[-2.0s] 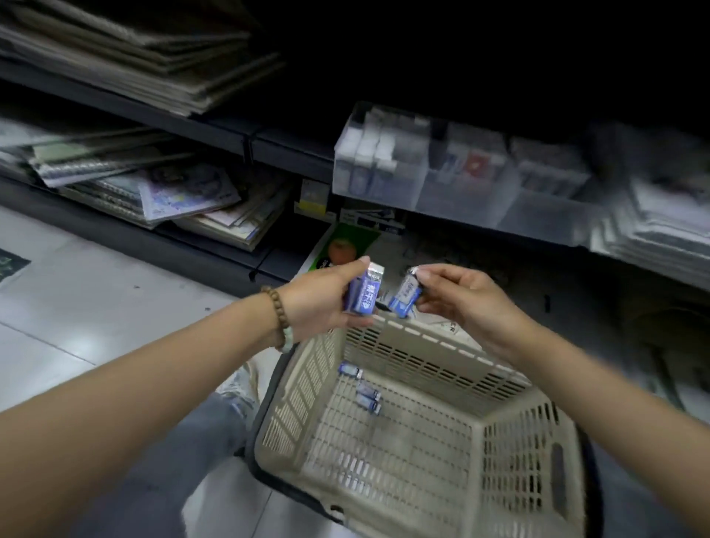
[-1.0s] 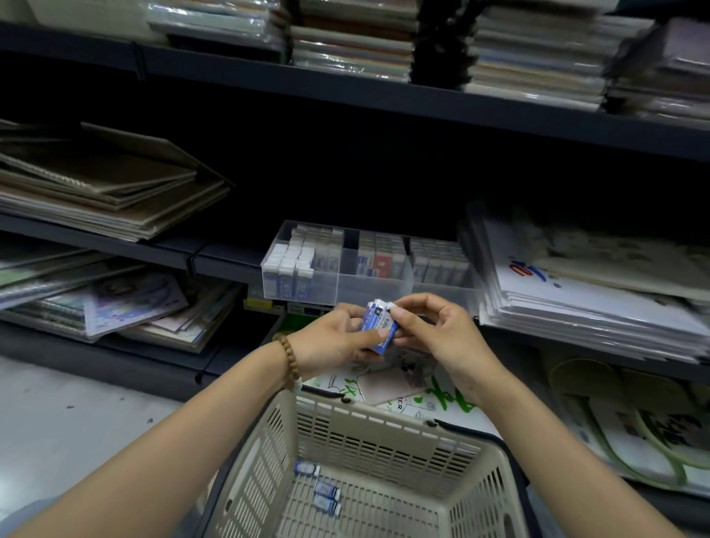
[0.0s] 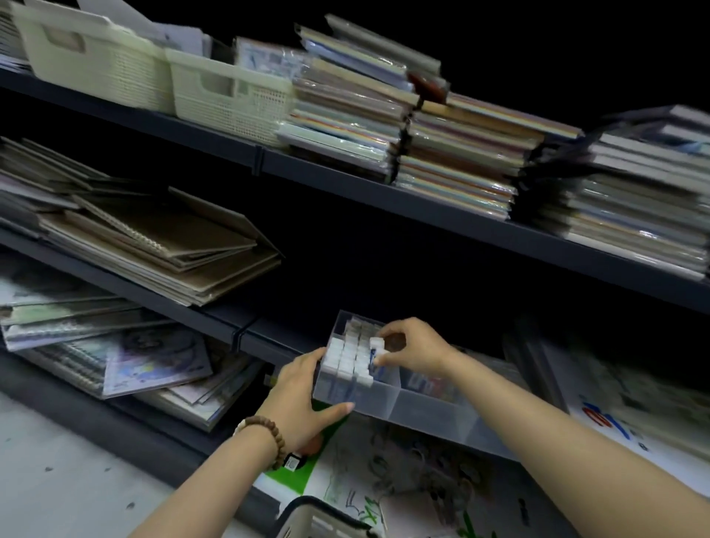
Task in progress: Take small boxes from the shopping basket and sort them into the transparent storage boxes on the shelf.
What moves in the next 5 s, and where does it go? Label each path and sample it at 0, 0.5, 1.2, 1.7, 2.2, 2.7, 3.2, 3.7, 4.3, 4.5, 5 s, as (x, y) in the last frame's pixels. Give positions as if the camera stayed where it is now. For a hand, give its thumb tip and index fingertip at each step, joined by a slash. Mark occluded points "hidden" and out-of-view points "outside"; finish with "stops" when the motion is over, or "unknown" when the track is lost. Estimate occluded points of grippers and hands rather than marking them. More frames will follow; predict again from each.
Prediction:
small blue and white box: outside outside outside outside outside outside outside outside (470, 489) (480, 493) (460, 469)
pair of small blue and white boxes: outside outside outside outside outside outside outside outside (486, 506) (489, 508) (468, 479)
left hand: (354, 398)/(330, 339) (355, 408)/(337, 341) outside/(332, 483) outside outside outside outside outside (474, 461)/(493, 496) (501, 517)/(495, 489) (480, 509)/(449, 468)
right hand: (372, 358)/(377, 331) (370, 371)/(376, 340) (412, 526)/(405, 509) outside outside outside outside outside (496, 489)/(492, 474) (490, 489)/(484, 470) (473, 476)/(456, 444)

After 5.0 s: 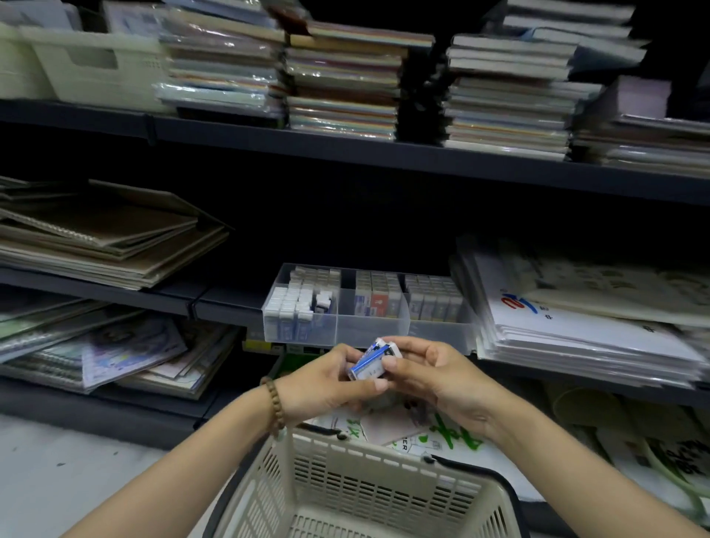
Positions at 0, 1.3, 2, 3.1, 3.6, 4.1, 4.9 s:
small blue and white box: (369, 357) (315, 300) (314, 298) hidden hidden hidden hidden
pair of small blue and white boxes: (375, 363) (319, 301) (314, 311) hidden hidden hidden hidden
left hand: (390, 383)/(375, 365) (306, 352)/(267, 289) (306, 348)/(265, 288) (299, 348)/(264, 290) (274, 301)/(273, 294) stops
right hand: (382, 360)/(372, 342) (324, 305)/(317, 280) (333, 256)/(332, 270) (291, 287)/(326, 285) (294, 295)/(317, 301) (303, 300)/(329, 297) (298, 302)/(321, 299)

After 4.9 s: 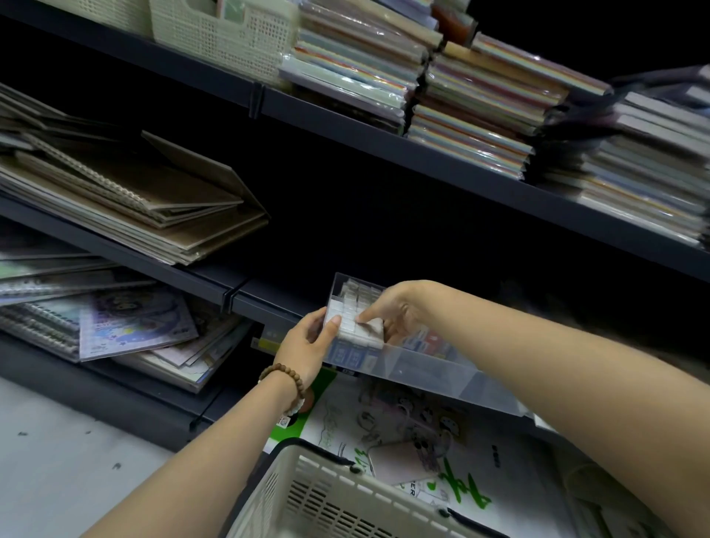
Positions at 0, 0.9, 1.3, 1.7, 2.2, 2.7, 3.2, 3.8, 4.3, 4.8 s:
transparent divided storage box: (422, 348) (404, 332) (428, 339) (435, 340) (448, 337) (430, 342) (429, 339) (418, 348) (407, 343) (409, 333)
left hand: (338, 315)/(332, 304) (360, 351)/(345, 358) (359, 336)/(338, 358) (382, 341)/(370, 351) (409, 359)/(406, 369) (367, 338)/(356, 336) (340, 331)/(335, 340) (306, 314)/(284, 308) (334, 330)/(317, 301) (344, 347)/(313, 296)
right hand: (355, 321)/(372, 321) (408, 326)/(425, 305) (412, 373)/(464, 349) (445, 381)/(462, 350) (455, 365)/(429, 374) (487, 384)/(465, 395) (399, 339)/(406, 337) (429, 370)/(432, 373) (373, 312)/(374, 310) (344, 313)/(363, 312)

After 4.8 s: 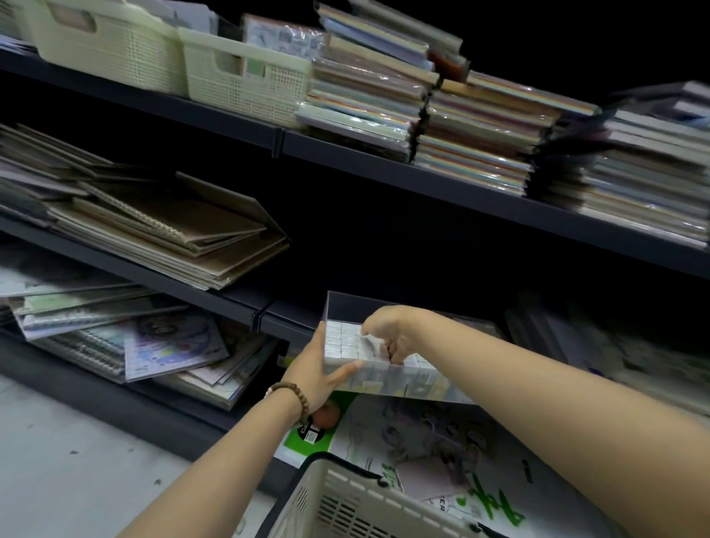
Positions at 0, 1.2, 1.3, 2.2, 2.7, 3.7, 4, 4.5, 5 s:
left hand: (365, 359)/(335, 313) (395, 352)/(393, 319) (391, 349)/(392, 317) (467, 381)/(460, 340) (467, 386)/(461, 339) (474, 391)/(464, 358) (472, 391)/(465, 357) (472, 390)/(465, 355) (428, 349)/(418, 309)
right hand: (364, 328)/(382, 326) (427, 329)/(422, 349) (421, 326)/(414, 346) (496, 339)/(503, 346) (471, 352)/(476, 367) (475, 365)/(489, 364) (491, 370)/(496, 370) (484, 351)/(495, 358) (474, 359)/(490, 353)

